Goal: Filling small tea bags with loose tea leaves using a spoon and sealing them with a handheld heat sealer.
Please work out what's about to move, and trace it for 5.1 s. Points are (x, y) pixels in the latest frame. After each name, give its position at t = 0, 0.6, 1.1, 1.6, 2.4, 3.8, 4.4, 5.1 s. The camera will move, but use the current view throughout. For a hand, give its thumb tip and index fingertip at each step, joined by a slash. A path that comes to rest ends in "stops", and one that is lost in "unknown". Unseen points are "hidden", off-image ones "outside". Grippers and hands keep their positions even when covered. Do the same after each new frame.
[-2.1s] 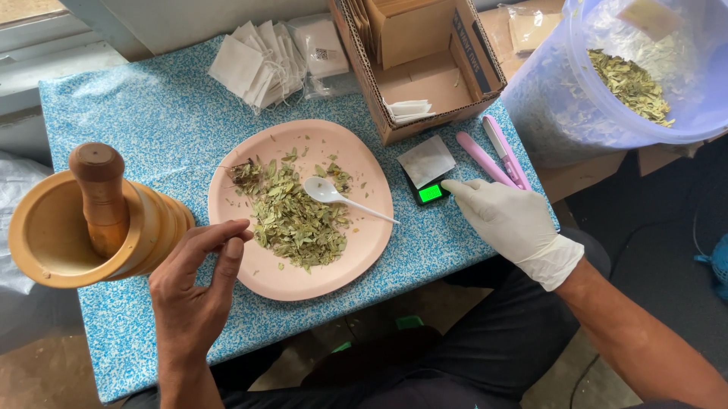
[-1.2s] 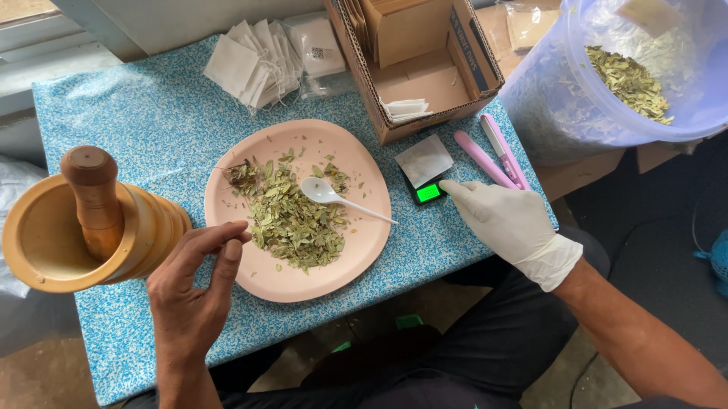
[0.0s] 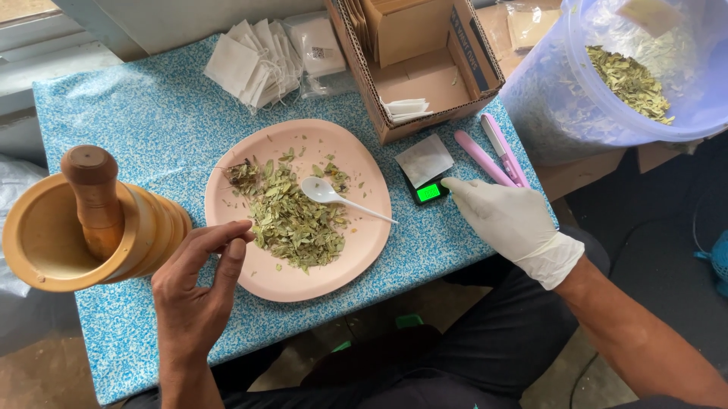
right hand: (462, 190)/(447, 183) (469, 187)/(458, 198) (475, 189)/(458, 198) (471, 188)/(461, 199) (466, 194)/(446, 186) (468, 203)/(458, 185) (466, 202)/(453, 182) (462, 202)/(452, 181)

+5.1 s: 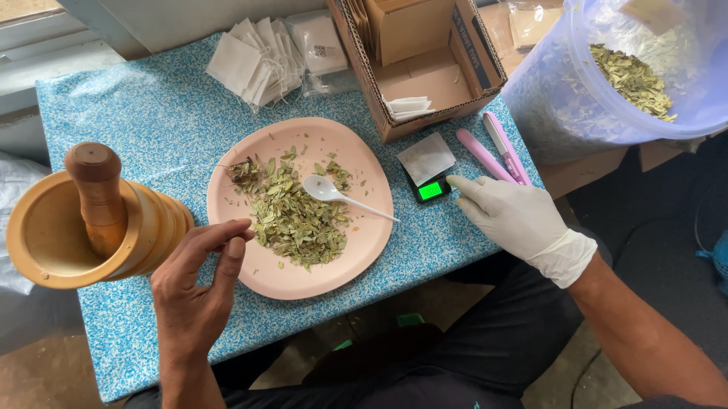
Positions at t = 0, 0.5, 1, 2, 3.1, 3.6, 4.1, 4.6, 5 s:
right hand: (463, 200)/(452, 179) (466, 202)/(453, 187) (463, 198)/(458, 186) (461, 201)/(453, 194) (470, 202)/(445, 188) (463, 200)/(449, 183) (464, 202)/(449, 185) (460, 199)/(448, 181) (447, 144)/(442, 134)

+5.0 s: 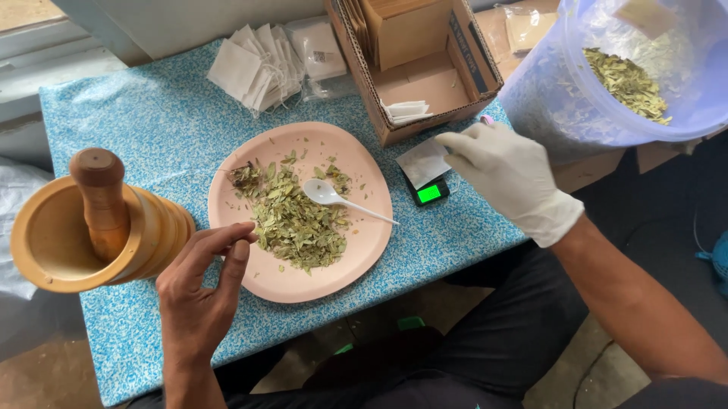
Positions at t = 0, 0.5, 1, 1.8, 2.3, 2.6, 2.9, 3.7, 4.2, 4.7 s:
right hand: (448, 148)/(443, 138) (432, 163)/(421, 155) (433, 140)/(437, 158) (431, 152)/(436, 167) (426, 152)/(435, 167) (425, 155)/(435, 171) (423, 157)/(435, 172) (448, 138)/(449, 131) (503, 122)/(500, 113) (475, 160)/(469, 154)

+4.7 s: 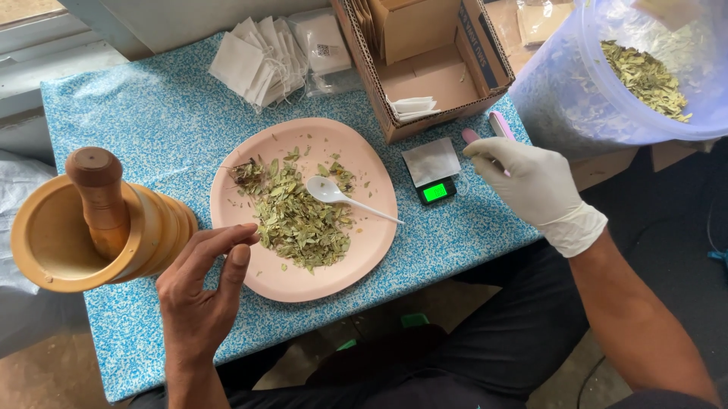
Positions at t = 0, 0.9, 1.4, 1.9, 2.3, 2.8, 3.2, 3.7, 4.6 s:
white filled tea bag: (431, 161) (431, 161) (431, 162) (437, 146) (337, 233) (291, 202) (315, 229) (326, 236) (267, 209)
pink handheld heat sealer: (499, 133) (499, 133) (499, 133) (499, 133) (499, 133) (499, 133) (499, 133) (499, 133) (506, 153)
left hand: (246, 248)/(253, 230) (249, 247)/(254, 231) (245, 246)/(252, 231) (258, 246)/(264, 230) (315, 260)/(324, 230) (303, 210)/(293, 203) (319, 219)/(322, 216) (324, 247)/(301, 214) (261, 226)/(262, 215)
right hand: (480, 156)/(473, 150) (472, 174)/(467, 155) (465, 157)/(465, 162) (468, 125)/(466, 135) (371, 196)/(366, 196) (343, 220)/(340, 212) (317, 224)/(322, 201) (337, 218)/(329, 214) (492, 175)/(520, 155)

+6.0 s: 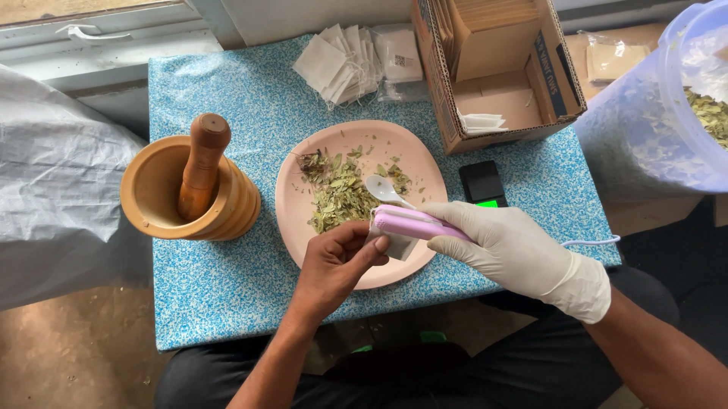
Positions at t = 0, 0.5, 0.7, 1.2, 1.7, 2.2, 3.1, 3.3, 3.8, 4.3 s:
white filled tea bag: (394, 240) (393, 235) (393, 233) (399, 197) (395, 210) (396, 225) (396, 237) stops
pink handheld heat sealer: (423, 225) (423, 222) (422, 219) (433, 191) (430, 202) (425, 205) (418, 219) stops
left hand: (385, 246)/(391, 230) (383, 239)/(389, 221) (375, 234)/(386, 220) (311, 206)/(312, 184) (373, 231)/(371, 200) (375, 223)/(388, 209) (393, 233)/(396, 224) (399, 233)/(397, 221) (393, 230)/(395, 221) (390, 229)/(395, 219)
right hand: (435, 244)/(418, 209) (436, 240)/(420, 208) (434, 237)/(417, 207) (445, 209)/(427, 181) (438, 215)/(412, 193) (438, 221)/(420, 195) (432, 236)/(414, 199) (427, 228)/(414, 196) (424, 230)/(410, 198) (430, 229)/(415, 197)

